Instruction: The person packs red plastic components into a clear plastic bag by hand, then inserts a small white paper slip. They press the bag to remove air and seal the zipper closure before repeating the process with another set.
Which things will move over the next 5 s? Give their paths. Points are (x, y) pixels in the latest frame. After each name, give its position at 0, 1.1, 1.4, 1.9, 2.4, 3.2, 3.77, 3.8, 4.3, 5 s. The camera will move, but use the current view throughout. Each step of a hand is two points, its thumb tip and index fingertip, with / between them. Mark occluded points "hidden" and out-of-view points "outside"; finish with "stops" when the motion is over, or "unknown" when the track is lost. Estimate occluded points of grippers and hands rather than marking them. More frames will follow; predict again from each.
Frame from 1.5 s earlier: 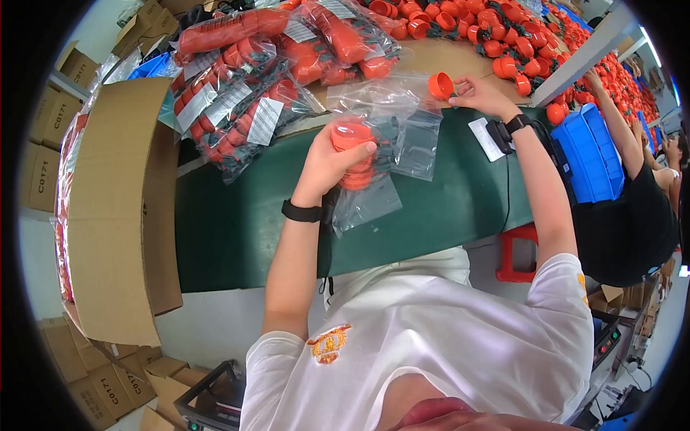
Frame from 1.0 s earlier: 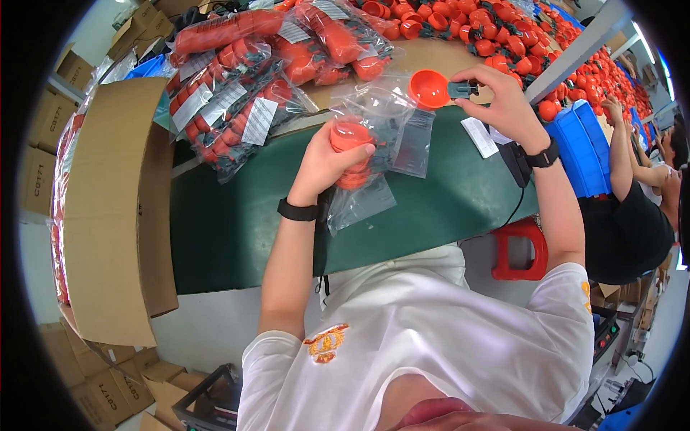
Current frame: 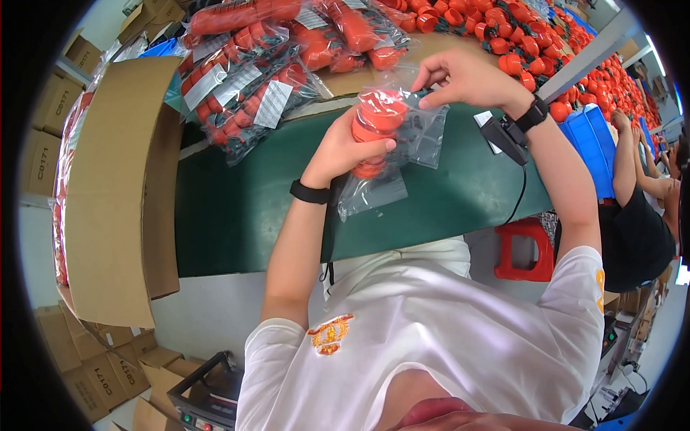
clear zip bag of stacked red cups: (382, 134) (377, 143) (377, 135) (379, 144) (381, 140) (376, 149) (385, 130) (382, 131) stops
red plastic cup with dark valve: (383, 108) (366, 128) (360, 116) (364, 118) (367, 120) (361, 128) (364, 121) (361, 122) (361, 124) (362, 128)
left hand: (393, 148)/(388, 117) (394, 138)/(381, 108) (385, 131)/(367, 96) (395, 139)/(374, 98) (392, 136)/(373, 100) (392, 140)/(371, 94) (383, 136)/(366, 100) (382, 136)/(365, 100) (382, 140)/(368, 94) (384, 142)/(366, 97)
right hand: (422, 109)/(418, 97) (346, 121)/(379, 124) (361, 106)/(373, 111) (358, 135)/(377, 137) (370, 98)/(403, 85) (370, 144)/(384, 141) (417, 1)/(416, 16) outside (450, 34)/(453, 25) (452, 40)/(456, 32)

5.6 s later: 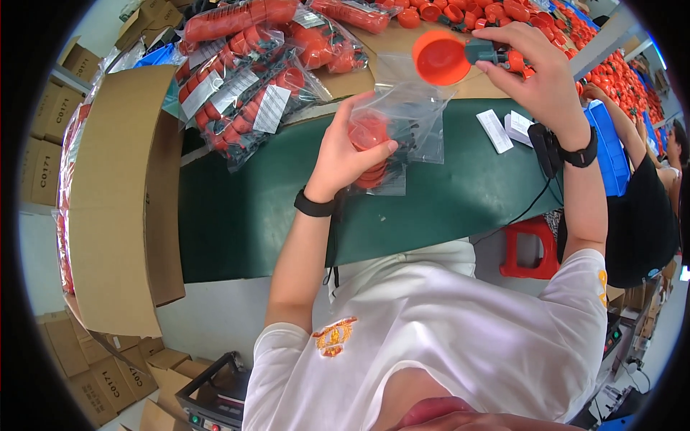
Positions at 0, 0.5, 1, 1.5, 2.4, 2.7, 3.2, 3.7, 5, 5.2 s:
clear zip bag of stacked red cups: (386, 138) (385, 140) (381, 138) (377, 152) (381, 153) (366, 126) (367, 125) (369, 124) (375, 138) (373, 138)
red plastic cup with dark valve: (443, 58) (394, 117) (374, 118) (370, 129) (354, 134) (350, 136) (353, 135) (351, 123) hidden hidden
red plastic cup with dark valve: (409, 17) (409, 17) (409, 17) (409, 17) (409, 17) (409, 17) (411, 22) (405, 71) (375, 114) (374, 111)
left hand: (393, 146)/(371, 97) (405, 146)/(381, 96) (400, 141)/(379, 101) (404, 143)/(382, 104) (405, 167)/(373, 104) (384, 153)/(342, 104) (385, 151)/(345, 104) (382, 134)/(348, 92) (402, 149)/(371, 95) (398, 140)/(370, 92)
right hand: (488, 62)/(483, 34) (426, 98)/(430, 74) (414, 110)/(420, 97) (359, 119)/(392, 119) (364, 153)/(391, 154) outside (410, 28)/(411, 12) (418, 81)/(414, 58) (425, 103)/(407, 87) (417, 99)/(407, 88)

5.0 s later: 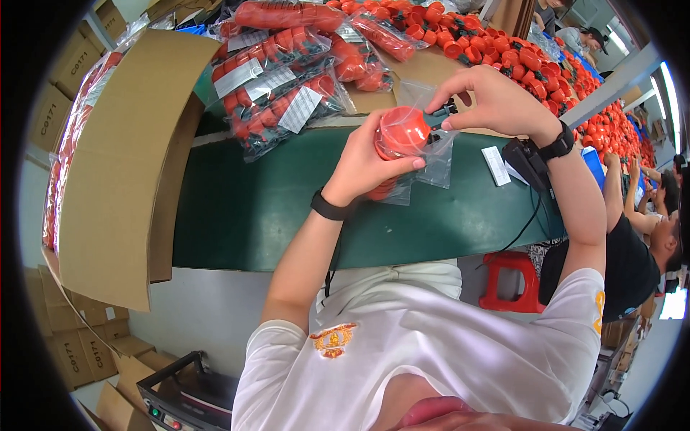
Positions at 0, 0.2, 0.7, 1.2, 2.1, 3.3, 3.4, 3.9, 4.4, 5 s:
clear zip bag of stacked red cups: (399, 152) (397, 152) (394, 158) (391, 156) (387, 140) (410, 157) (404, 159) (397, 157) (396, 153) (391, 147)
red plastic cup with dark valve: (404, 130) (402, 128) (387, 128) (384, 128) (368, 136) hidden hidden hidden hidden hidden
red plastic cup with dark valve: (453, 50) (453, 50) (453, 50) (453, 50) (454, 49) (432, 129) (411, 138) (399, 128) (384, 120) (369, 114)
left hand: (422, 165)/(400, 113) (420, 156)/(400, 111) (412, 148)/(396, 111) (408, 149)/(392, 108) (396, 161)/(371, 112) (431, 177)/(410, 115) (431, 175)/(411, 114) (418, 156)/(401, 113) (401, 138)/(388, 107) (377, 119)/(375, 105)
right hand: (451, 128)/(437, 112) (444, 124)/(436, 113) (413, 165)/(404, 142) (423, 123)/(414, 121) (469, 64)/(476, 49) (481, 118)/(475, 100) (455, 127)/(458, 116) (426, 137)/(423, 128) (419, 113)/(411, 94) (402, 129)/(403, 110)

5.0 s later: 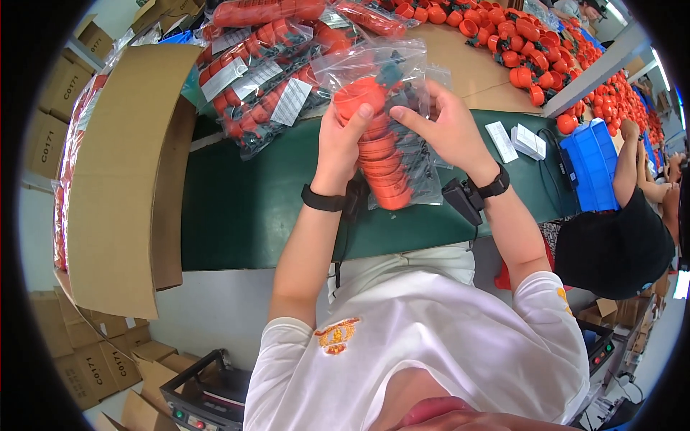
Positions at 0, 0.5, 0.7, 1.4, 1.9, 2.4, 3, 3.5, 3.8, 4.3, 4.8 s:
clear zip bag of stacked red cups: (386, 131) (389, 132) (388, 132) (388, 142) (386, 142) (371, 124) (369, 124) (377, 126) stops
red plastic cup with dark valve: (360, 99) (364, 101) (366, 103) (367, 106) (363, 110) (335, 95) (335, 99) (349, 99) (350, 100) (351, 99) (357, 100)
white printed paper slip: (529, 139) (529, 139) (529, 139) (529, 139) (529, 139) (529, 139) (529, 139) (526, 138) (525, 137) (522, 136) (503, 126)
left hand: (367, 103)/(366, 89) (378, 111)/(372, 90) (378, 108)/(373, 90) (389, 115)/(381, 94) (386, 113)/(376, 93) (324, 85)/(347, 87) (321, 93)/(346, 89) (342, 97)/(352, 95) (342, 99)/(350, 94) (344, 100)/(351, 95) (361, 103)/(360, 91)
right hand: (394, 112)/(395, 91) (402, 76)/(401, 67) (408, 81)/(407, 71) (374, 108)/(393, 96) (367, 119)/(392, 108) (446, 140)/(427, 134) (435, 149)/(438, 129) (505, 153)/(497, 127) (504, 155)/(496, 127) (506, 154)/(499, 136) (499, 140)/(512, 98)

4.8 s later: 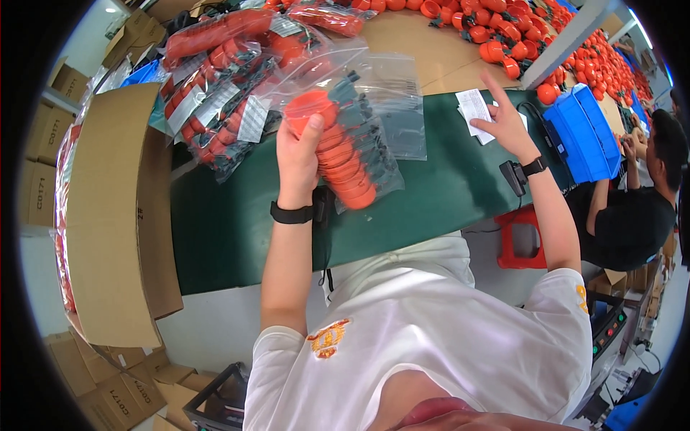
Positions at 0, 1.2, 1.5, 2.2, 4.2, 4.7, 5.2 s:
clear zip bag of stacked red cups: (337, 131) (344, 149) (344, 149) (344, 147) (345, 91) stops
red plastic cup with dark valve: (309, 110) (329, 115) (324, 116) (325, 113) (332, 38) (331, 44) (333, 44)
white printed paper slip: (473, 107) (293, 86) (298, 97) (318, 98) (330, 100) (329, 117) (333, 116)
left hand: (311, 113)/(314, 98) (352, 130)/(334, 101) (354, 130)/(333, 103) (355, 132)/(331, 95) (363, 139)/(334, 89) (364, 145)/(331, 84) (364, 145)/(333, 88)
right hand: (473, 121)/(481, 76) (318, 101)/(328, 84) (337, 138)/(338, 91) (333, 104)/(353, 75) (347, 67)/(353, 59) (341, 74)/(346, 74) (348, 83)/(357, 71)

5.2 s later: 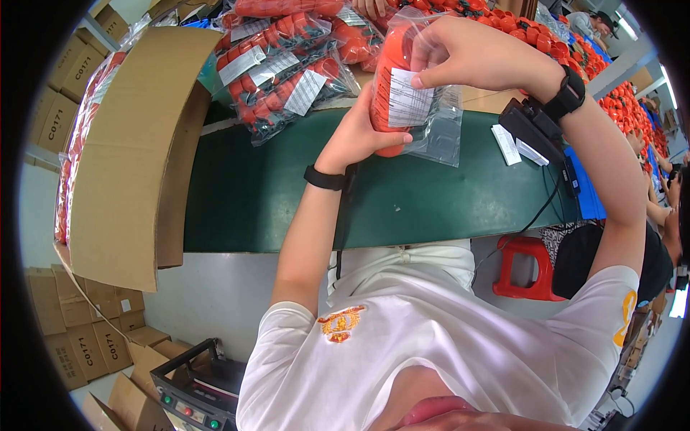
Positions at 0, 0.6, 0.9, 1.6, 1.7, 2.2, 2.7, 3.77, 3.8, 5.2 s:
clear zip bag of stacked red cups: (408, 88) (407, 91) (400, 117) (404, 110) (405, 109) (406, 108) (410, 112) (410, 115) (410, 115) (420, 120)
red plastic cup with dark valve: (404, 42) (409, 54) (395, 81) (393, 78) (392, 78) (400, 80) (404, 85) (406, 92) (406, 92) (425, 99)
white printed paper slip: (410, 98) (413, 104) (408, 126) (403, 130) (403, 129) (407, 133) (409, 136) (408, 143) (408, 143) (421, 148)
left hand: (412, 137)/(393, 81) (410, 142)/(393, 87) (417, 137)/(395, 78) (411, 134)/(397, 89) (411, 133)/(396, 87) (412, 139)/(395, 84) (414, 145)/(402, 89) (410, 151)/(400, 93) (410, 152)/(400, 93) (421, 156)/(411, 92)
right hand: (419, 76)/(426, 70) (431, 55)/(442, 55) (409, 79)/(418, 69) (442, 92)/(432, 55) (438, 96)/(433, 57) (449, 73)/(441, 43) (478, 59)/(470, 53) (461, 71)/(455, 64) (461, 71)/(454, 64) (466, 83)/(460, 75)

